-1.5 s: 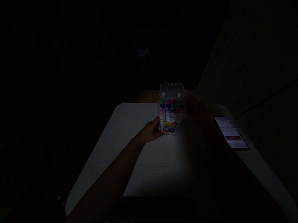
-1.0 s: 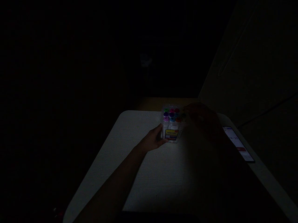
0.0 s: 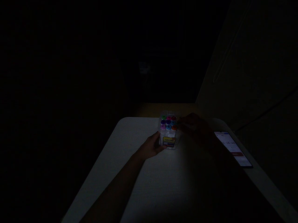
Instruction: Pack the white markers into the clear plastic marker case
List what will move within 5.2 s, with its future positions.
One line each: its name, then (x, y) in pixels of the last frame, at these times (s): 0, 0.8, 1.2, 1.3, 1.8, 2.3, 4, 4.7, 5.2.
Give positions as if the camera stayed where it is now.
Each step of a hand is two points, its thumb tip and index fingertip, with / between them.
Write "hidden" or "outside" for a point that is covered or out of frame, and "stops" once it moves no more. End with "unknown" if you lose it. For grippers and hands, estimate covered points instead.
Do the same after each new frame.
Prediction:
white marker with dark green end: hidden (179, 123) (180, 123) (179, 123) (180, 122) (180, 122) (194, 122) (182, 143) (182, 145)
right hand: (179, 124)/(178, 123) (183, 123)/(176, 121) (182, 124)/(177, 122) (183, 123)/(177, 122) (182, 122)/(176, 121) (183, 119)/(178, 118) (195, 118)/(196, 118) (176, 132)/(176, 128) (172, 132)/(173, 127)

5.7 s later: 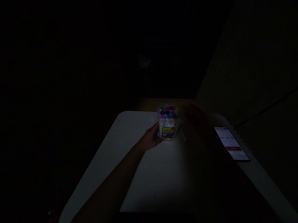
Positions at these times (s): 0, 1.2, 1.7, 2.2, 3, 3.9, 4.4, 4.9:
white marker with yellow end: (178, 110) (189, 113) (213, 97) (195, 114) (191, 126) stops
white marker with dark end: hidden hidden hidden hidden hidden (182, 117) (186, 116) (189, 116)
right hand: (181, 112)/(176, 107) (193, 112)/(190, 98) (225, 92)/(223, 89) (193, 110)/(194, 106) (189, 110)/(187, 107) (182, 114)/(178, 110) unknown

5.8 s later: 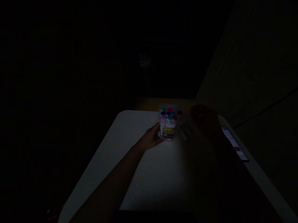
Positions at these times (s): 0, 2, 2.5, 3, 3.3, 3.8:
white marker with red end: (180, 112) hidden (189, 124) (189, 128) (188, 130) (188, 130)

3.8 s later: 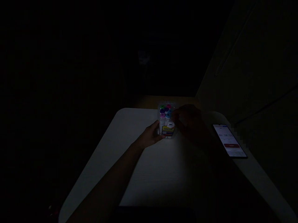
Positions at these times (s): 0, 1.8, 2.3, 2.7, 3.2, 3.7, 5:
white marker with orange end: (176, 116) (193, 111) (189, 121) (189, 123) (189, 126) stops
right hand: (174, 118)/(171, 116) (196, 106)/(195, 103) (187, 113)/(188, 108) unknown

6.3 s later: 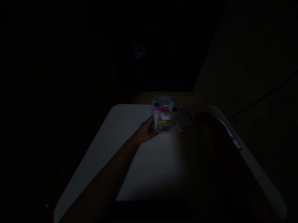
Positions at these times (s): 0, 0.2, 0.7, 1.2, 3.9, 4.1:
white marker with dark purple end: (175, 110) (175, 110) (173, 110) (172, 111) (193, 116) (193, 116)
right hand: (189, 113)/(190, 107) (190, 108)/(190, 105) (168, 115)/(162, 110) (171, 113)/(165, 112) unknown

